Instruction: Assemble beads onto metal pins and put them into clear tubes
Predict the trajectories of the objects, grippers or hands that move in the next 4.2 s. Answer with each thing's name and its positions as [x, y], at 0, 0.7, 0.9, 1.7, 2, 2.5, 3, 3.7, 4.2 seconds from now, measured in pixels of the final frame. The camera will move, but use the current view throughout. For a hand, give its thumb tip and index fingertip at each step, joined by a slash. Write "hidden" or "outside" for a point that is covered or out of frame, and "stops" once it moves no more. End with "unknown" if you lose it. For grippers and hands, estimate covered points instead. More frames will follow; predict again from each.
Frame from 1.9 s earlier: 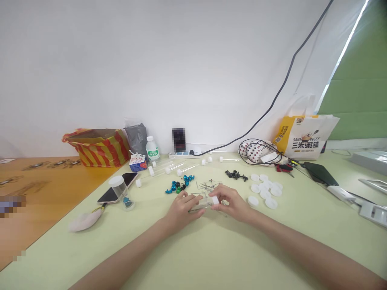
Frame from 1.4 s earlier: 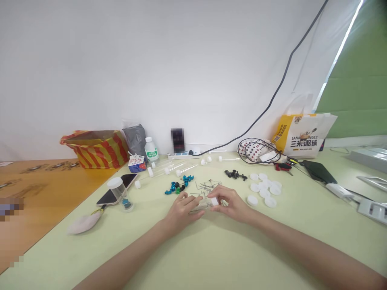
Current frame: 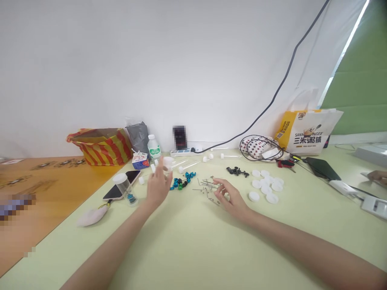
clear tube with white cap: [166, 168] [144, 171] [146, 171] [145, 176] stops
shiny blue bead: hidden hidden hidden hidden hidden hidden hidden [185, 182] [192, 188]
left hand: [172, 173]/[164, 158] [151, 173]/[149, 158] [150, 173]/[153, 160] [159, 173]/[162, 162] [181, 183]/[181, 176] [177, 183]/[175, 183] [176, 180]/[175, 180] [191, 183]/[191, 181] [198, 190]/[197, 188]
right hand: [218, 193]/[215, 182] [216, 198]/[212, 195] [216, 198]/[212, 196] [217, 199]/[212, 201] [215, 204]/[212, 205] [220, 196]/[215, 198] [218, 195]/[213, 192] [214, 199]/[212, 195] [213, 199]/[210, 194]

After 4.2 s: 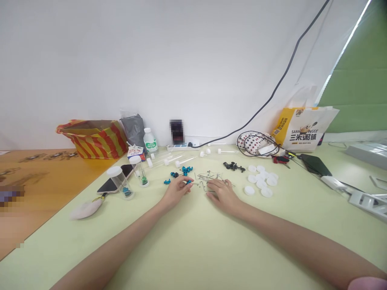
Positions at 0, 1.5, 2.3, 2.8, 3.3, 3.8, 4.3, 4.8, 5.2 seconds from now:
shiny blue bead: [189, 182] [191, 186] [198, 192] [199, 193] [198, 190] [193, 185] stops
thin metal pin: hidden hidden [203, 186] [203, 188] [201, 180] [194, 174] stops
left hand: [194, 184]/[193, 183] [196, 189]/[197, 185] [200, 196]/[203, 191] [201, 197]/[204, 192] [200, 195]/[203, 188] [195, 188]/[197, 181] stops
right hand: [209, 193]/[206, 189] [214, 187]/[208, 188] [217, 187]/[207, 179] [217, 189]/[205, 179] [218, 187]/[208, 177] [214, 192]/[212, 189] [223, 183]/[220, 185] [210, 196]/[207, 196] [206, 197]/[208, 196]

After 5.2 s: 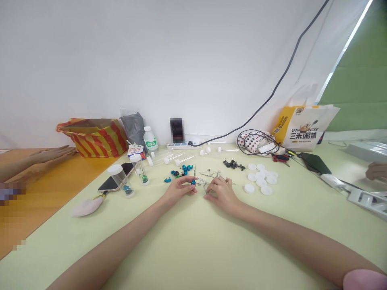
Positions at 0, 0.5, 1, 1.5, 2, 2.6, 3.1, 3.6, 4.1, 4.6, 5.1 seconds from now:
right hand: [206, 195]/[208, 194] [211, 192]/[212, 193] [215, 190]/[216, 192] [223, 188]/[217, 189] [226, 197]/[217, 199] [227, 189]/[217, 188] [232, 190]/[219, 188] [231, 190]/[218, 189] [231, 190]/[218, 189] [226, 184]/[214, 184] [215, 187]/[204, 185]

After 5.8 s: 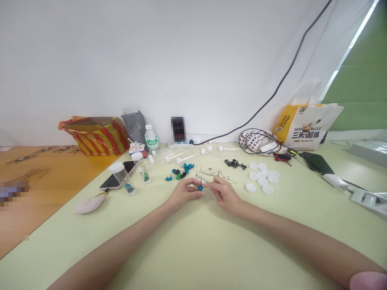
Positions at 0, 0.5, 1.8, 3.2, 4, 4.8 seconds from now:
right hand: [213, 189]/[202, 186] [212, 188]/[207, 189] [213, 186]/[210, 189] stops

